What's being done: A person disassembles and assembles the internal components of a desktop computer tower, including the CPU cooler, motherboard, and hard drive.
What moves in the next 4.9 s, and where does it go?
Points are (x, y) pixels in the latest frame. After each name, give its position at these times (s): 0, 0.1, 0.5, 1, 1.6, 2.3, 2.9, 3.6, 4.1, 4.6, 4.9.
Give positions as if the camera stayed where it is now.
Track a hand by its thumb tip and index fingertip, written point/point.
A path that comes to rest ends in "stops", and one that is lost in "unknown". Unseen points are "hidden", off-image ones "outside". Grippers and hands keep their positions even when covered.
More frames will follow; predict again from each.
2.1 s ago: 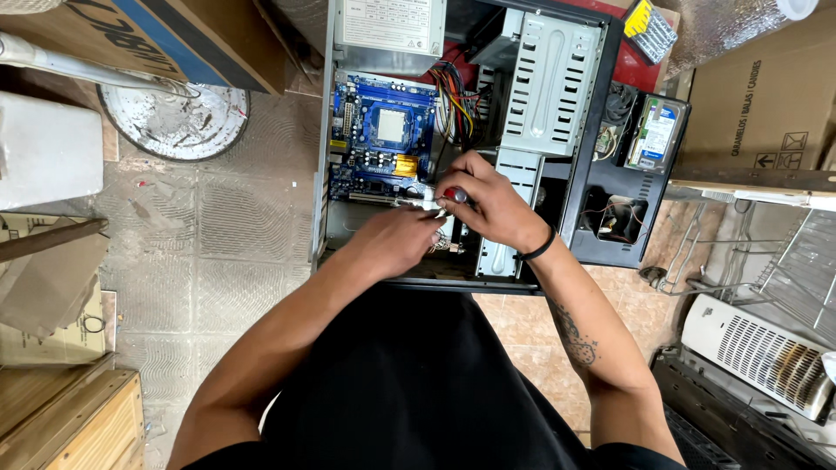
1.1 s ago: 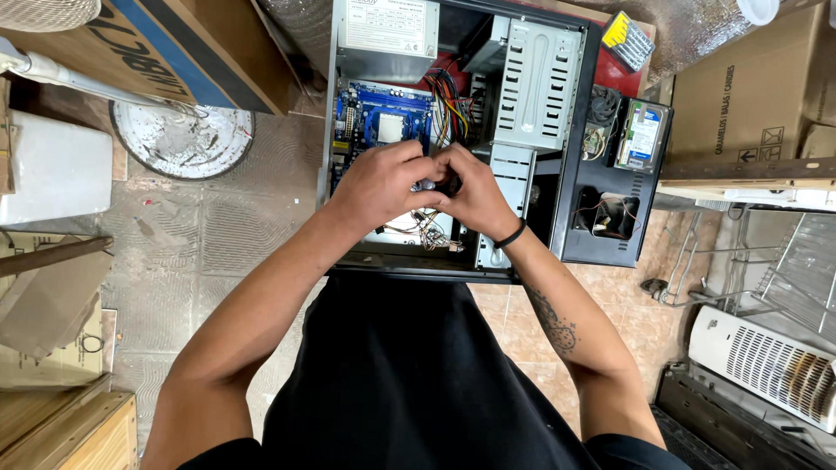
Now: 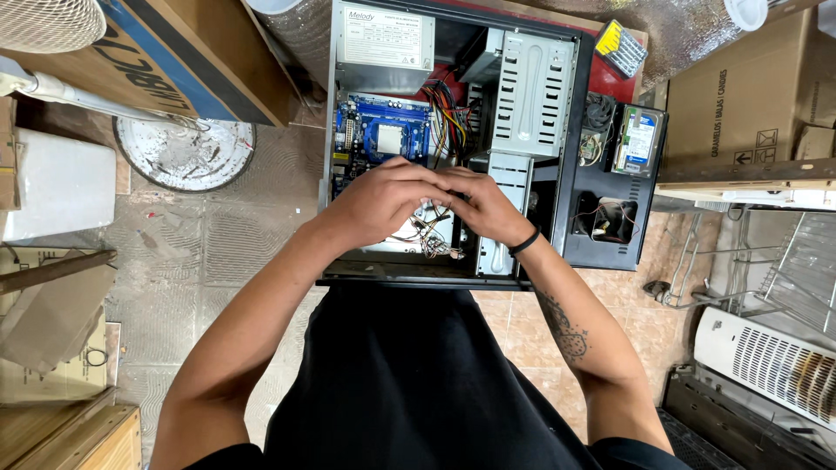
red-handled screwdriver: hidden hidden (432, 193) (431, 194) (437, 196) (433, 195) (435, 190) (461, 172) (457, 173) (517, 145) (548, 147)
left hand: (432, 195)/(444, 193) (425, 192)/(441, 194) (446, 208)/(426, 186) (438, 202)/(425, 189) (437, 198)/(435, 188) (439, 202)/(427, 187) (438, 199)/(428, 183) (400, 177)/(405, 173) (401, 178)/(405, 173) (407, 179)/(417, 171) (433, 175)/(444, 167)
right hand: (436, 199)/(422, 178) (438, 197)/(421, 181) (424, 207)/(429, 184) (429, 214)/(423, 179) (434, 203)/(425, 175) (419, 210)/(425, 181) (424, 205)/(426, 181) (453, 183)/(451, 163) (450, 183)/(448, 166) (520, 151)/(528, 130) (563, 149)/(573, 132)

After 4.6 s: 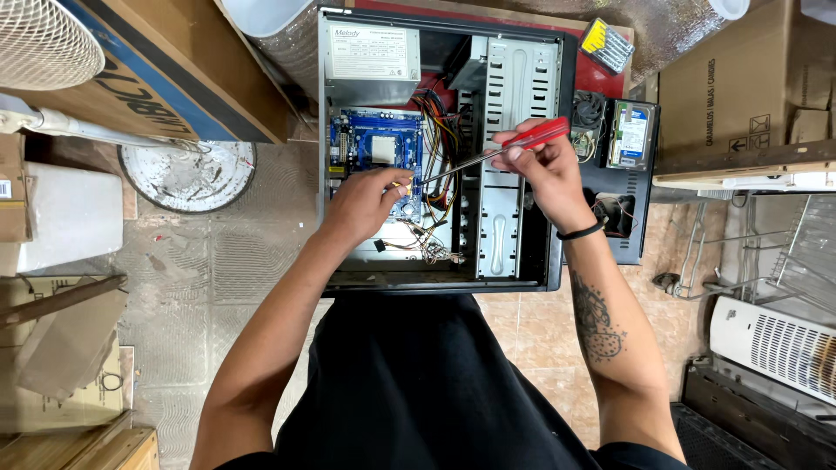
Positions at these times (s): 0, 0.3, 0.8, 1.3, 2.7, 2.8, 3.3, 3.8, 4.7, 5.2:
red-handled screwdriver: (507, 146) (538, 147) (690, 156) (619, 162) (580, 110) (620, 91) (646, 46) (417, 136) (376, 147) (378, 153)
left hand: (401, 187)/(411, 178) (427, 181)/(437, 172) (505, 175)/(507, 171) (614, 158)/(611, 156) (452, 157)/(451, 153) (446, 153)/(446, 148) (379, 140)/(375, 133) (314, 140)/(327, 129) (355, 138)/(376, 125) (366, 141)/(382, 135)
right hand: (510, 151)/(517, 131) (553, 147)/(562, 130) (682, 144)/(686, 128) (608, 168)/(606, 171) (577, 125)/(578, 106) (613, 107)/(612, 80) (640, 43)/(667, 16) (406, 149)/(406, 128) (375, 167)/(375, 159) (376, 169)/(376, 165)

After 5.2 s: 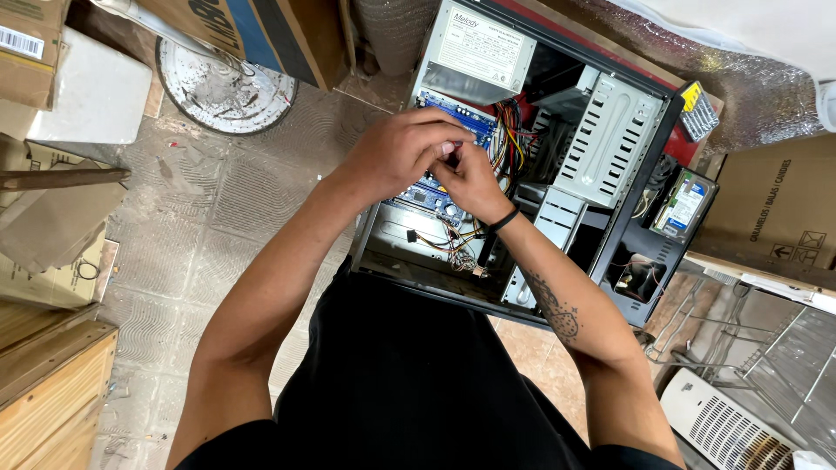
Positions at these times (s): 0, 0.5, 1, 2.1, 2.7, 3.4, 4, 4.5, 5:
red-handled screwdriver: (451, 151) (451, 155) hidden (410, 186) (410, 184) (402, 185) (402, 185) (415, 182) (409, 185)
left hand: (453, 142)/(469, 139) (453, 143)/(468, 142) (423, 182)/(435, 184) (380, 150)/(391, 172) (381, 160)/(390, 167) stops
right hand: (436, 162)/(437, 158) (434, 164)/(437, 161) (418, 183)/(412, 174) (397, 193)/(399, 179) (402, 193)/(395, 176) (394, 194)/(395, 173) (407, 189)/(392, 175) (412, 191)/(415, 168) (403, 196)/(424, 196)

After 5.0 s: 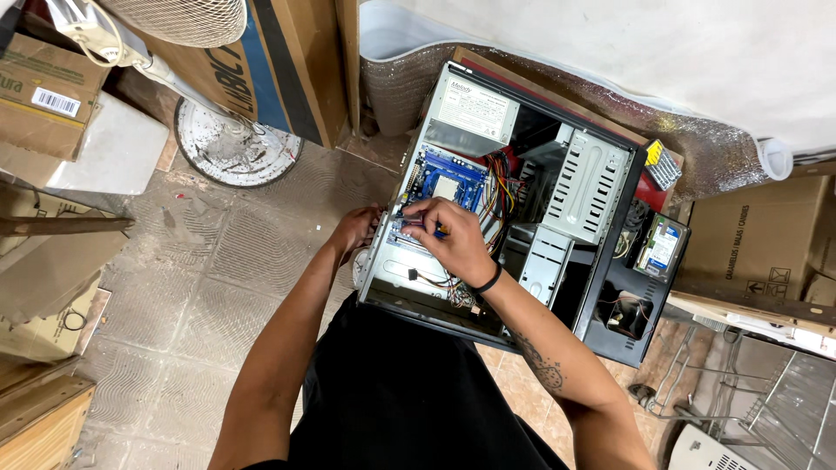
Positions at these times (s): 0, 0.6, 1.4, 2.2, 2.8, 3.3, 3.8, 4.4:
red-handled screwdriver: (410, 219) (403, 222) (417, 206) (416, 211) (411, 210) (412, 210) (429, 202) (524, 175)
left hand: (383, 204)/(389, 216) (381, 198)/(385, 210) (379, 197)/(387, 207) (380, 197)/(388, 207) (379, 197)/(386, 208) (379, 196)/(387, 207) (377, 195)/(386, 208) (368, 167)/(379, 156)
right hand: (405, 230)/(424, 229) (404, 233)/(413, 223) (428, 210)/(417, 197) (419, 218)/(417, 199) (418, 217)/(412, 197) (420, 217)/(412, 200) (439, 206)/(433, 186) (567, 171)/(579, 151)

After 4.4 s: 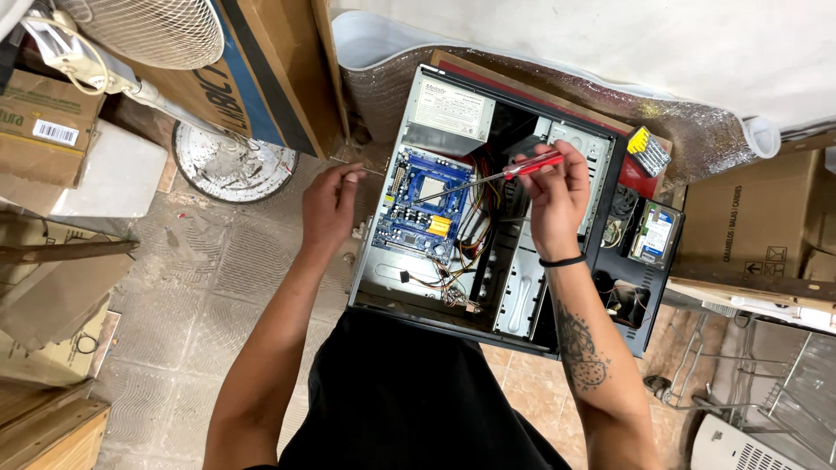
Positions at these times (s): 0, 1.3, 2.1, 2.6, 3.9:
red-handled screwdriver: (503, 174) (693, 248) (632, 213) (621, 229) (611, 195)
left hand: (349, 176)/(360, 164) (663, 236)/(655, 225) (622, 205)/(613, 194) (525, 185)/(522, 185) (377, 168)/(376, 165)
right hand: (544, 166)/(554, 145) (670, 232)/(668, 226) (616, 213)/(616, 208) (568, 218)/(568, 214) (613, 185)/(622, 172)

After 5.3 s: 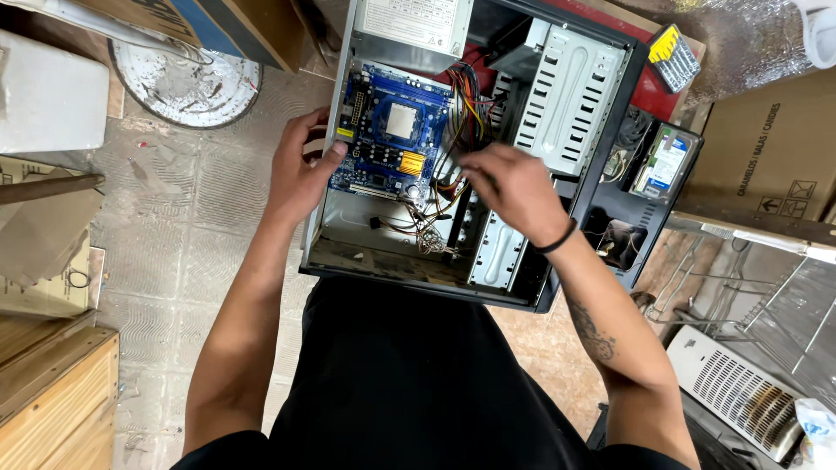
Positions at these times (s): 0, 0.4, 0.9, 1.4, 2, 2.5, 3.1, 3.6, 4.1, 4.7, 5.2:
bundle of thin wires with black connectors: (421, 227) (418, 227) (417, 225) (421, 225) (421, 230) (420, 225) (421, 229) (418, 228) (419, 227) (416, 226) (439, 229)
left hand: (344, 140)/(328, 111) (346, 146)/(325, 110) (347, 145)/(327, 109) (348, 144)/(329, 109) (347, 144)/(327, 110) (346, 145)/(325, 111) (346, 146)/(326, 112) (347, 145)/(328, 112) (347, 143)/(329, 111) (347, 143)/(328, 109) (332, 129)/(325, 107)
right hand: (469, 169)/(462, 163) (419, 203)/(419, 199) (415, 201)/(417, 196) (419, 203)/(413, 194) (406, 218)/(414, 196) (413, 205)/(415, 194) (409, 212)/(412, 194) (407, 206)/(408, 195) (406, 210)/(405, 194) (403, 206)/(407, 196) (435, 212)/(452, 209)

